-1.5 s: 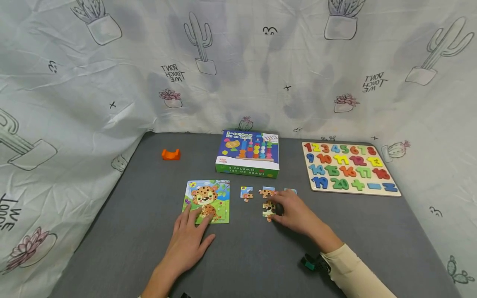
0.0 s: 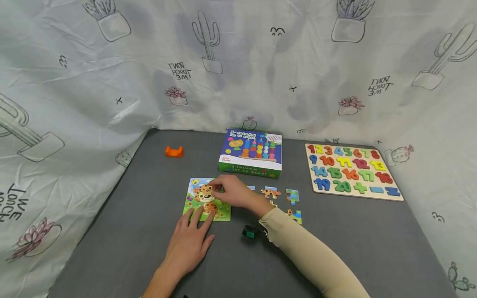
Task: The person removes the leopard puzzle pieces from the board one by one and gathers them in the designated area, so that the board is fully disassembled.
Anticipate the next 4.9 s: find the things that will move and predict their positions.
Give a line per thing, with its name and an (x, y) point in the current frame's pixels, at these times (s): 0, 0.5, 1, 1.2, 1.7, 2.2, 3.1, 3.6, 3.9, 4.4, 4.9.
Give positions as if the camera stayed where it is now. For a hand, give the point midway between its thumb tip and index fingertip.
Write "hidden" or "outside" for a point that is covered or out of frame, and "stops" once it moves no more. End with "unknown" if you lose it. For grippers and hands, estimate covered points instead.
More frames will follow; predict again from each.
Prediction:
leopard cheek edge puzzle piece: (195, 199) (195, 199) (196, 198) (196, 197) (197, 196) (202, 193) (245, 208) (247, 209) (248, 209) hidden hidden
right hand: (206, 191) (199, 195) (198, 197) (197, 197) (197, 196) (204, 189) (248, 208) (249, 209) (250, 208) (227, 209) (220, 212)

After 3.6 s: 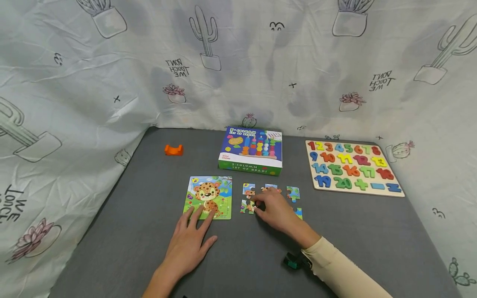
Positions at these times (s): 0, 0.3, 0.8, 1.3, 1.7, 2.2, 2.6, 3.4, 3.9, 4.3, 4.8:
green corner puzzle piece with leopard tail: (222, 209) (222, 209) (222, 209) (222, 209) (222, 209) (221, 208) (222, 207) (239, 201) (267, 205) (285, 214) (298, 223)
right hand: (250, 207) (250, 207) (228, 208) (221, 211) (221, 211) (220, 211) (221, 209) (239, 205) (268, 209) (287, 218) (299, 229)

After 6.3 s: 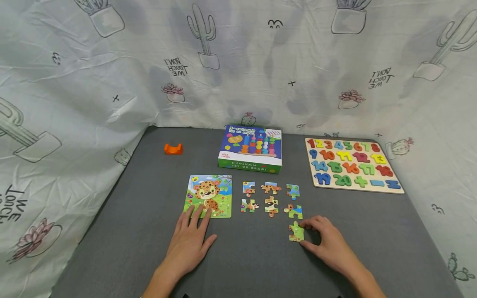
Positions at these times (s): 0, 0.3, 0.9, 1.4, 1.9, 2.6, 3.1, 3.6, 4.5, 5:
leopard body puzzle piece: (209, 206) (209, 206) (209, 206) (209, 206) (209, 206) (209, 206) (209, 206) (210, 203) (255, 201) (273, 213)
right hand: (299, 236) (293, 221) (245, 212) (222, 207) (209, 209) (209, 210) (207, 208) (211, 206) (256, 205) (275, 217)

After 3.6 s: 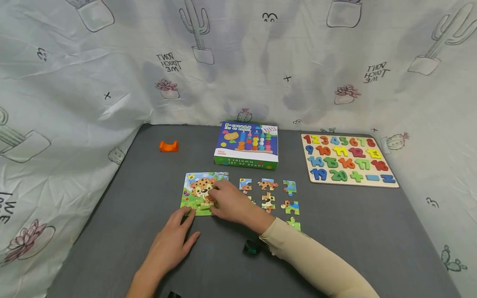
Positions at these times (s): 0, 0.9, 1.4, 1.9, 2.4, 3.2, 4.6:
leopard body puzzle piece: (206, 201) (252, 199) (270, 210) (269, 223) stops
right hand: (207, 204) (253, 202) (272, 214) (270, 225) (269, 228) (261, 209) (192, 207)

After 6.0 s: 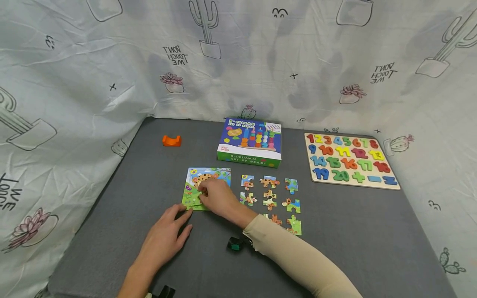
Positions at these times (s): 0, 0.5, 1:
green grass corner puzzle piece: (193, 198) (214, 198) (234, 207)
right hand: (196, 194) (215, 196) (236, 206)

